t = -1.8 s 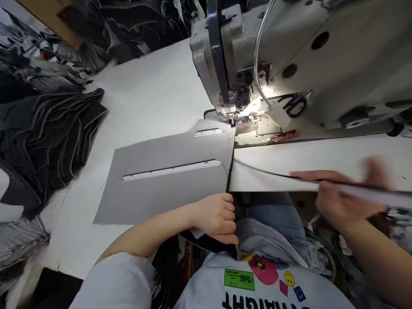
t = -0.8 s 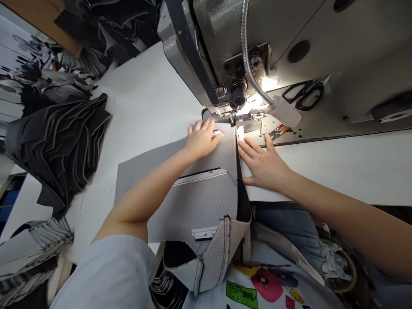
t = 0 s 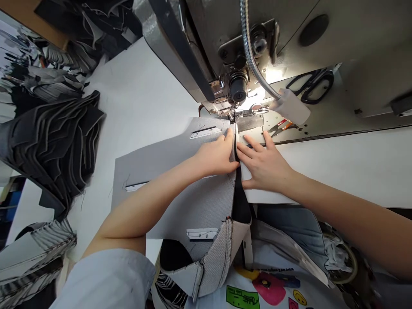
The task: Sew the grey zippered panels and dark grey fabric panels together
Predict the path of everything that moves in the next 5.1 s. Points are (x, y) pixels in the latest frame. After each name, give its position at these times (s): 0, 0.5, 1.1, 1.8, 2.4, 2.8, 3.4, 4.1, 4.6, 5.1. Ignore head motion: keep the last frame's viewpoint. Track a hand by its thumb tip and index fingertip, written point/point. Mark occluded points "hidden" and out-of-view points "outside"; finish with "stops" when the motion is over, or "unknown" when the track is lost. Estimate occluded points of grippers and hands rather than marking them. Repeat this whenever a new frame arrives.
grey zippered fabric panel: (177, 180) (172, 177) (175, 180) (175, 182) (176, 173) (179, 165) (177, 163) (179, 155) (182, 158) (184, 160)
curved black and grey side panel: (216, 253) (214, 246) (215, 248) (215, 252) (219, 242) (215, 234) (218, 228) (225, 208) (226, 206) (230, 208)
long white strip with black edge: (247, 210) (244, 216) (243, 216) (239, 232) (240, 221) hidden hidden hidden hidden hidden
left hand: (236, 163)/(231, 128) (222, 150)/(229, 126) (224, 150)/(232, 128) (224, 150)/(234, 129) (224, 157)/(229, 133) (232, 154)/(233, 128) (224, 161)/(232, 139) (230, 151)/(232, 129) unknown
right hand: (238, 178)/(233, 153) (235, 178)/(231, 153) (234, 178)/(231, 153) (238, 180)/(228, 175) (235, 198)/(225, 189) (239, 206)/(234, 197) (241, 214)/(225, 208) (255, 187)/(238, 187) (251, 194)/(231, 187) (249, 195)/(234, 189)

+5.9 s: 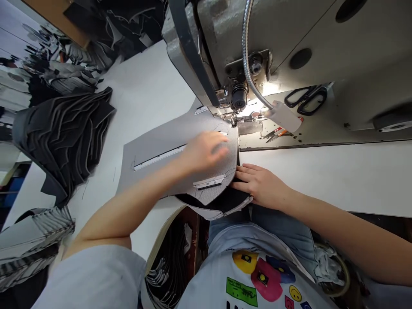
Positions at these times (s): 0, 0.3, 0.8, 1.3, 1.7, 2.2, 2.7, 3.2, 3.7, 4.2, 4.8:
grey zippered fabric panel: (177, 156) (180, 156) (180, 154) (176, 139) (178, 138) (179, 129) (181, 126) (181, 123) (180, 124) (179, 121) (180, 120)
curved black and grey side panel: (220, 203) (223, 203) (222, 206) (222, 181) (220, 180) (222, 164) (222, 161) (222, 156) (225, 151) (224, 150) (232, 144)
left hand: (223, 147)/(223, 140) (229, 168)/(231, 137) (232, 151)/(234, 135) (229, 152)/(226, 140) (218, 158)/(230, 145) (221, 144)/(231, 130) (217, 143)/(227, 138) (229, 136)/(229, 133) (217, 141)/(223, 145) (217, 149)/(228, 136) (219, 138)/(229, 137)
right hand: (242, 194)/(229, 185) (245, 190)/(233, 187) (248, 195)/(232, 188) (246, 180)/(231, 177) (232, 196)/(219, 189) (235, 171)/(223, 167) (227, 176)/(216, 168) (225, 172)/(217, 154) (225, 172)/(218, 154) (231, 164)/(222, 158) (225, 161)/(217, 152)

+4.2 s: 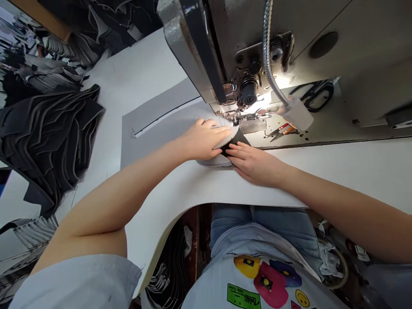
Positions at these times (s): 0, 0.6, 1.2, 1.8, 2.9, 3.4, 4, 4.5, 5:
grey zippered fabric panel: (177, 120) (178, 119) (177, 118) (175, 119) (177, 122) (177, 121) (175, 123) (171, 125) (170, 127)
curved black and grey side panel: (227, 151) (234, 144) (235, 143) (233, 143) (234, 145) (232, 145) hidden hidden hidden
left hand: (219, 149)/(230, 136) (221, 138)/(231, 136) (217, 140)/(226, 142) (213, 139)/(224, 136) (229, 139)/(230, 138) (223, 143)/(229, 146) (226, 133)/(227, 134) (224, 131)/(222, 141) (224, 126)/(224, 135)
right hand: (235, 165)/(225, 159) (228, 162)/(219, 153) (228, 169)/(220, 155) (228, 170)/(221, 154) (206, 178)/(213, 157) (210, 178)/(214, 161) (212, 167)/(215, 147) (211, 167)/(214, 150) (212, 166)/(212, 147)

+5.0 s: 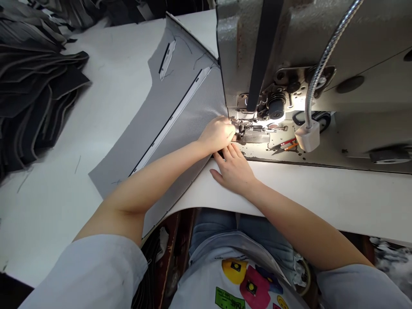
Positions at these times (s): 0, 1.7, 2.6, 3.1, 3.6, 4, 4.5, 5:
large dark grey fabric panel: hidden (132, 200) (81, 224) (80, 224) (131, 229) (135, 212) (135, 212) (148, 198)
small light grey stitched panel: hidden outside outside outside (68, 160) (198, 170) (201, 175) (203, 163)
left hand: (230, 132)/(227, 140) (117, 163)/(117, 149) outside (11, 210)/(24, 200) (137, 183)/(117, 198) (199, 229)/(176, 232) (184, 163)/(187, 145) (213, 160)/(224, 146)
right hand: (211, 169)/(214, 150) (198, 172)/(186, 161) (152, 178)/(150, 165) (152, 177)/(148, 164) (197, 180)/(189, 167) (205, 170)/(207, 180) (212, 169)/(204, 169) (217, 180)/(213, 187)

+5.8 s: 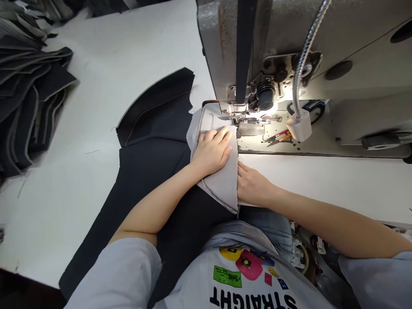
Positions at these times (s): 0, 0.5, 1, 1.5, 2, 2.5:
large dark grey fabric panel: (158, 185) (164, 178) (163, 177) (165, 171) (162, 170) (164, 175)

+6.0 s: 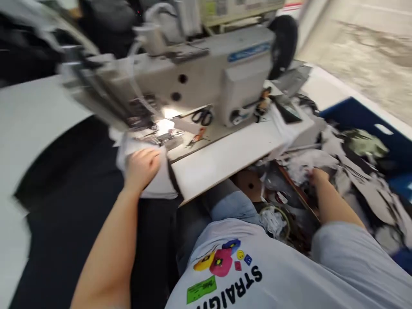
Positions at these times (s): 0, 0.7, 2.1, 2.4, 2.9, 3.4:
large dark grey fabric panel: (80, 215) (147, 214) (99, 209) (97, 209) (100, 200) (96, 195)
small light grey stitched panel: (147, 167) (150, 168) (153, 170) (153, 170) (147, 162) (143, 158)
short white strip with black edge: hidden (332, 154) (170, 171) (171, 170) (168, 161) (164, 158)
left hand: (158, 157)/(164, 154) (159, 157)/(163, 151) (165, 157)/(165, 154) (165, 157)/(165, 151) (166, 162)/(164, 150) (162, 172)/(166, 162)

